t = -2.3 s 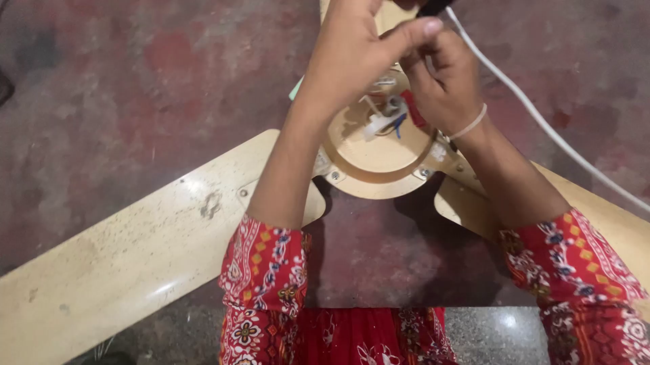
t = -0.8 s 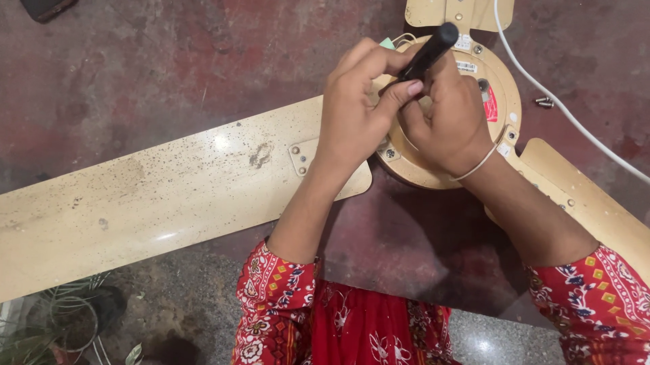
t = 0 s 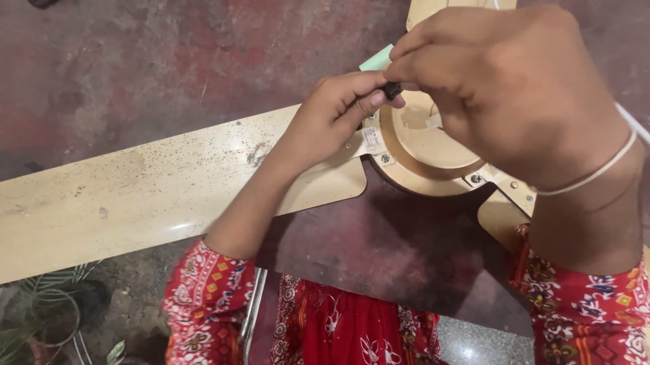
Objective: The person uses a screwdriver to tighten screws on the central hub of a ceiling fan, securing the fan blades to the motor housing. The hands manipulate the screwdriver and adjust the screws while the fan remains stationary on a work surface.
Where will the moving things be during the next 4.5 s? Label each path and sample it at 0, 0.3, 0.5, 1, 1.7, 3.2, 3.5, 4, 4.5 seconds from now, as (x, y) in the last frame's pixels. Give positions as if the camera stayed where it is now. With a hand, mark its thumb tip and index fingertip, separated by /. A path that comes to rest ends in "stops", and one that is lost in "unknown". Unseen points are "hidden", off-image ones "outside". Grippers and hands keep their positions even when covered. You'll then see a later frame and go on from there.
black-handled screwdriver: (393, 89) (393, 86) (409, 81) (400, 80) (401, 94) (403, 97) (400, 103) (411, 143) (410, 149)
left hand: (381, 99)/(400, 88) (385, 107)/(394, 97) (384, 107)/(395, 95) (381, 104)/(390, 104) (384, 107)/(392, 105) (385, 107)/(394, 105) (392, 113)/(398, 102) (402, 154)/(405, 143) (402, 161)/(401, 149)
right hand: (434, 87)/(402, 71) (417, 80)/(413, 64) (415, 57)/(451, 55) (446, 73)/(419, 60) (395, 55)/(442, 73) (406, 76)/(443, 81) (406, 78)/(429, 72) (450, 148)/(420, 131) (458, 161)/(421, 141)

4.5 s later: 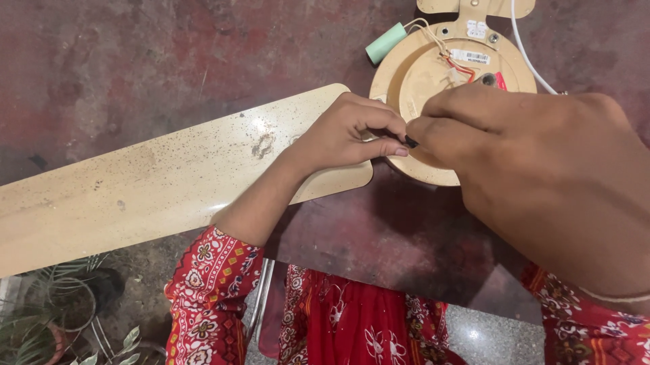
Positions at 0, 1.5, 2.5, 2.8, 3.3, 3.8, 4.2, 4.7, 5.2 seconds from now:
black-handled screwdriver: (411, 141) (409, 135) (419, 138) (416, 135) (431, 126) (421, 136) (419, 140) (416, 145) (421, 142)
left hand: (403, 153)/(402, 140) (394, 139)/(409, 136) (403, 145)/(410, 137) (401, 142)/(409, 137) (403, 151)/(405, 143) (402, 144)/(410, 137) (400, 146)/(414, 136) (403, 150)/(413, 140) (405, 147)/(413, 139)
right hand: (463, 156)/(423, 135) (427, 137)/(461, 141) (461, 158)/(451, 131) (451, 136)/(460, 137) (416, 136)/(472, 151) (465, 160)/(449, 137) (447, 142)/(464, 155) (446, 145)/(441, 126) (482, 179)/(440, 146)

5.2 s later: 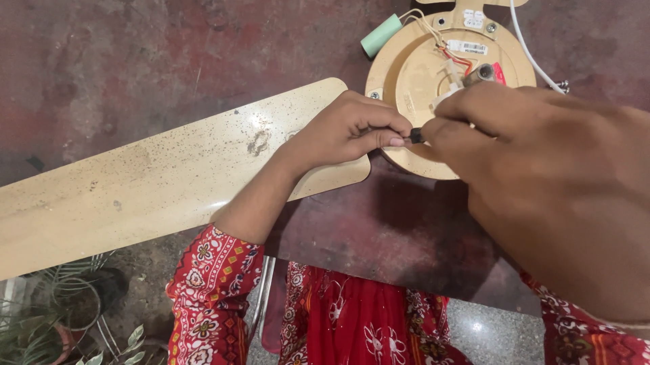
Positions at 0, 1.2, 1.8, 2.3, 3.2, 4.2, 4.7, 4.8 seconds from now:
black-handled screwdriver: (416, 135) (446, 118) (415, 132) (431, 124) (420, 128) (409, 139) stops
right hand: (478, 171)/(434, 139) (470, 160)/(423, 128) (440, 132)/(459, 141) (416, 128)/(461, 141) (429, 106)/(483, 122) (442, 139)/(463, 145) (414, 122)/(459, 142) (417, 135)/(448, 131)

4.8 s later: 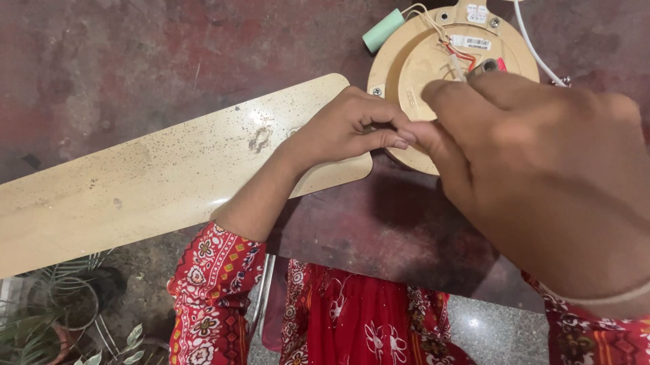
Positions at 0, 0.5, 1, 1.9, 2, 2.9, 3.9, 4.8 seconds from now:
black-handled screwdriver: (414, 132) (419, 132) (436, 122) (417, 131) (422, 131) (421, 135) (408, 136) (415, 129)
right hand: (422, 131)/(453, 127) (439, 137)/(463, 138) (423, 133)/(479, 146) (448, 134)/(459, 139) (457, 132)/(467, 135) (445, 143)/(440, 130) (435, 129)/(468, 147) (460, 146)/(435, 113)

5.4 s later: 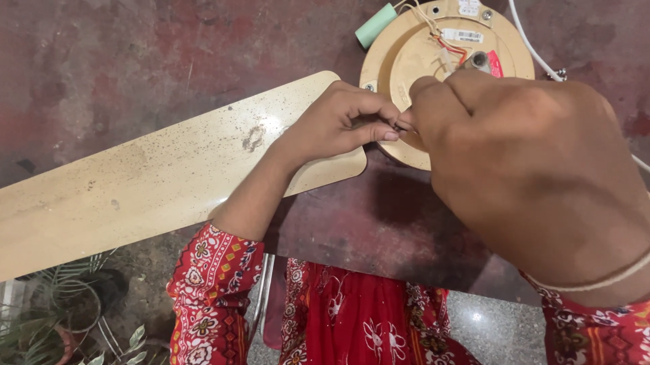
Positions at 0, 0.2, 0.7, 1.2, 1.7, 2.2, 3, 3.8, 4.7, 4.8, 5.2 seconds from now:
black-handled screwdriver: (398, 127) (406, 126) (407, 126) (402, 126) (424, 102) (420, 119) (411, 124) (413, 124) (395, 130) (395, 127) (403, 126)
right hand: (424, 136)/(446, 123) (423, 125)/(470, 127) (454, 135)/(425, 114) (430, 133)/(464, 142) (399, 113)/(464, 113) (452, 103)/(437, 95) (443, 115)/(468, 130) (421, 126)/(425, 108) (429, 125)/(440, 125) (424, 117)/(444, 121) (419, 111)/(456, 114)

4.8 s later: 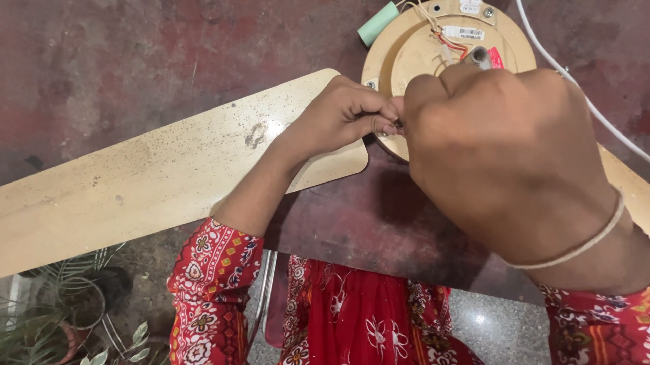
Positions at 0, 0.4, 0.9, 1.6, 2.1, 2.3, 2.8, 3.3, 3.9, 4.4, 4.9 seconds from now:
black-handled screwdriver: (397, 124) (405, 122) (505, 105) (599, 100) (585, 130) (586, 135) (583, 134) (590, 154) (578, 158) (587, 158) (588, 153)
left hand: (394, 126)/(399, 119) (396, 129)/(399, 120) (457, 137)/(466, 126) (524, 133)/(549, 118) (511, 156)/(533, 145) (513, 155)/(535, 142) (517, 154)/(534, 147) (498, 162)/(535, 152) (515, 161)/(525, 148) (506, 157)/(531, 149) (501, 156)/(530, 150)
right hand: (427, 113)/(447, 117) (421, 107)/(459, 109) (487, 131)/(510, 81) (585, 125)/(644, 78) (587, 132)/(608, 101) (589, 137)/(615, 99) (577, 136)/(604, 112) (604, 154)/(621, 122) (587, 165)/(622, 130) (598, 166)/(648, 118) (614, 162)/(638, 119)

